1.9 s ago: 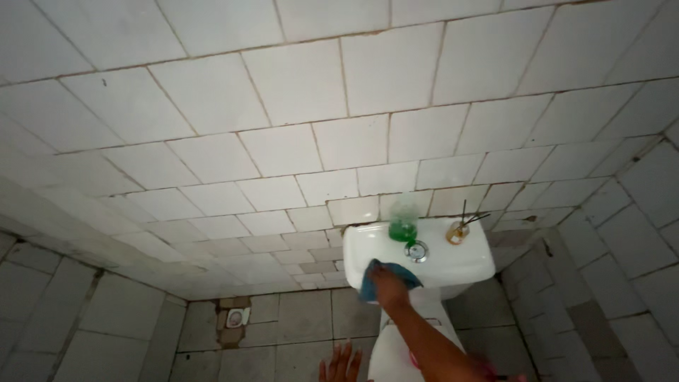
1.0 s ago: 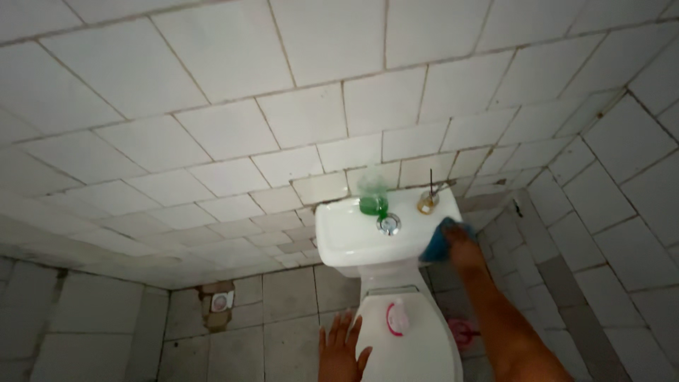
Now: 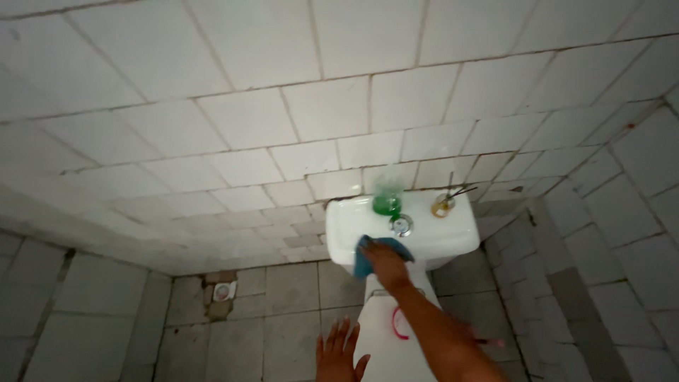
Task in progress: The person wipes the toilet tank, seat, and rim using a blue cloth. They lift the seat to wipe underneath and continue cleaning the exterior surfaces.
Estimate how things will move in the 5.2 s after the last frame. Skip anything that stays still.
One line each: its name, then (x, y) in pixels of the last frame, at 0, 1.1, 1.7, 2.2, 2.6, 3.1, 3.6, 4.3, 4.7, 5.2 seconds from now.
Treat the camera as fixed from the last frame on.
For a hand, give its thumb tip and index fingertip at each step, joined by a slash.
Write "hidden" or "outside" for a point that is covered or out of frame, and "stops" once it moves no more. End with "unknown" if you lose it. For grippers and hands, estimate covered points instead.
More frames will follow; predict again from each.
blue cloth: (380, 254) (372, 249) (432, 246) (438, 248) (441, 249) (456, 274) (418, 306) (391, 286) (364, 289) (415, 284)
left hand: (367, 353)/(354, 325) (369, 361)/(357, 330) (378, 331)/(369, 301) (365, 218)/(350, 202) (368, 217)/(349, 201) (360, 216)/(353, 212) (358, 215)/(352, 210) (359, 214)/(352, 209) (358, 214)/(351, 210) (354, 217)/(348, 213)
right hand: (379, 265)/(362, 246) (360, 255)/(348, 244) (428, 256)/(415, 242) (428, 262)/(428, 247) (441, 259)/(431, 244) (464, 287)/(469, 271) (417, 308)/(420, 301) (382, 277)/(385, 277) (366, 290)/(363, 289) (413, 280)/(410, 276)

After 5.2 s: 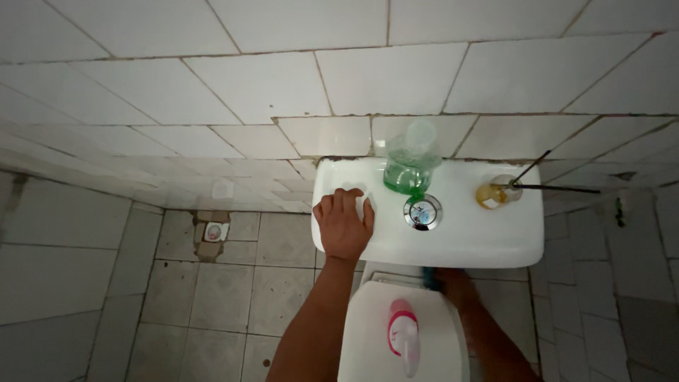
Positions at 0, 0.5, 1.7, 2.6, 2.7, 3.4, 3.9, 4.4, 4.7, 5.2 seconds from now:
blue cloth: (433, 278) (405, 272) (462, 296) (445, 345) (440, 319) (437, 283) (411, 276) (374, 278) (422, 281) (440, 359)
right hand: (431, 274)/(429, 266) (395, 269)/(394, 264) (462, 299)/(468, 298) (445, 352)/(446, 341) (441, 326)/(440, 317) (446, 291)/(449, 287) (408, 273)/(408, 272) (377, 282)/(375, 281) (431, 282)/(426, 277) (438, 374)/(437, 352)

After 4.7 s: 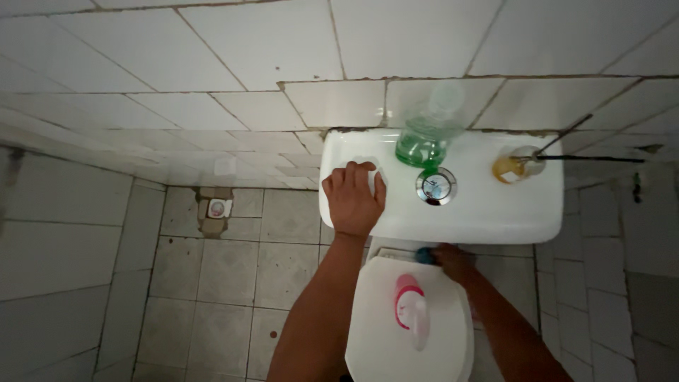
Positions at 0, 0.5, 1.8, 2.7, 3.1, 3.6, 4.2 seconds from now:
blue cloth: (426, 256) (444, 330) (432, 358) outside (371, 284) (350, 331) (434, 379)
left hand: (378, 175)/(371, 169) (378, 175)/(370, 168) (373, 179)/(363, 149) (379, 177)/(376, 152) (378, 175)/(376, 149) stops
right hand: (435, 256)/(430, 251) (441, 344)/(441, 324) (420, 354)/(425, 357) outside (350, 305)/(346, 287) (339, 380)/(335, 369) outside/(420, 375)

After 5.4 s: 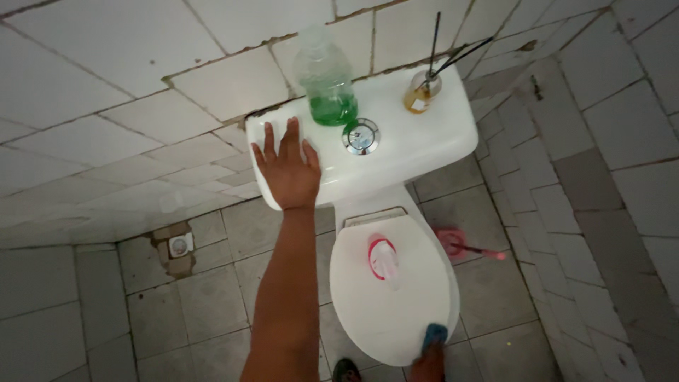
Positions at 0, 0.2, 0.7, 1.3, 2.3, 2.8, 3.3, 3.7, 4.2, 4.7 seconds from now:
blue cloth: (435, 338) (406, 360) (348, 295) (345, 285) (406, 326) (401, 218) (367, 218) (353, 216) (406, 203) (434, 274)
right hand: (426, 337)/(429, 326) (399, 343)/(400, 333) (354, 304)/(355, 293) (341, 314)/(339, 308) (405, 337)/(396, 321) (407, 228)/(403, 217) (371, 218)/(364, 217) (364, 221)/(355, 222) (418, 213)/(402, 205) (428, 292)/(420, 280)

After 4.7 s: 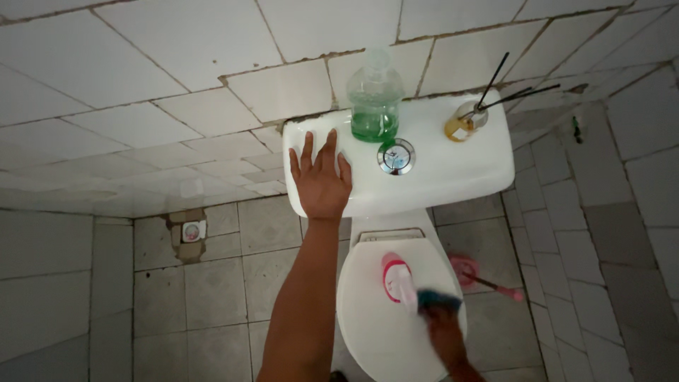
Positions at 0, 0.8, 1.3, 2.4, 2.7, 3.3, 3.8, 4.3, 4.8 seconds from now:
blue cloth: (437, 303) (347, 322) (436, 302) (374, 355) (347, 305) (441, 304) (439, 268) (406, 317) (406, 324)
right hand: (429, 321)/(422, 307) (352, 348)/(338, 335) (438, 326)/(427, 306) (374, 380)/(361, 374) (352, 335)/(339, 326) (434, 326)/(426, 304) (432, 287)/(428, 265) (398, 339)/(390, 316) (378, 297)/(407, 266)

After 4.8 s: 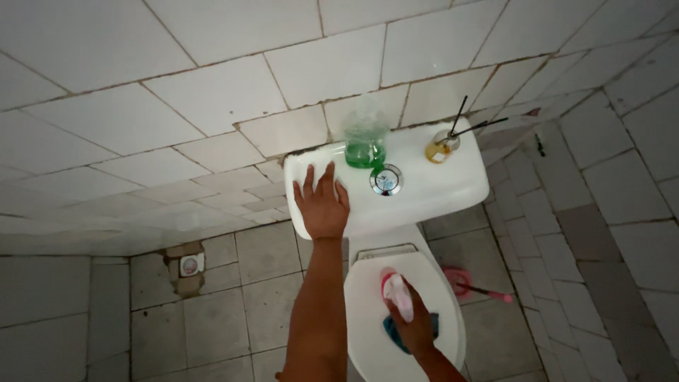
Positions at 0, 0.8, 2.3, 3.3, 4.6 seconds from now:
pink spray bottle: (397, 293) (445, 214) (436, 133) (429, 145) (429, 145)
glass reed diffuser: (441, 147) (441, 147) hidden (455, 152) (454, 159)
right hand: (383, 310)/(407, 278) (440, 219)/(458, 198) (431, 143)/(458, 114) (440, 161)/(452, 140) (397, 363)/(392, 336)

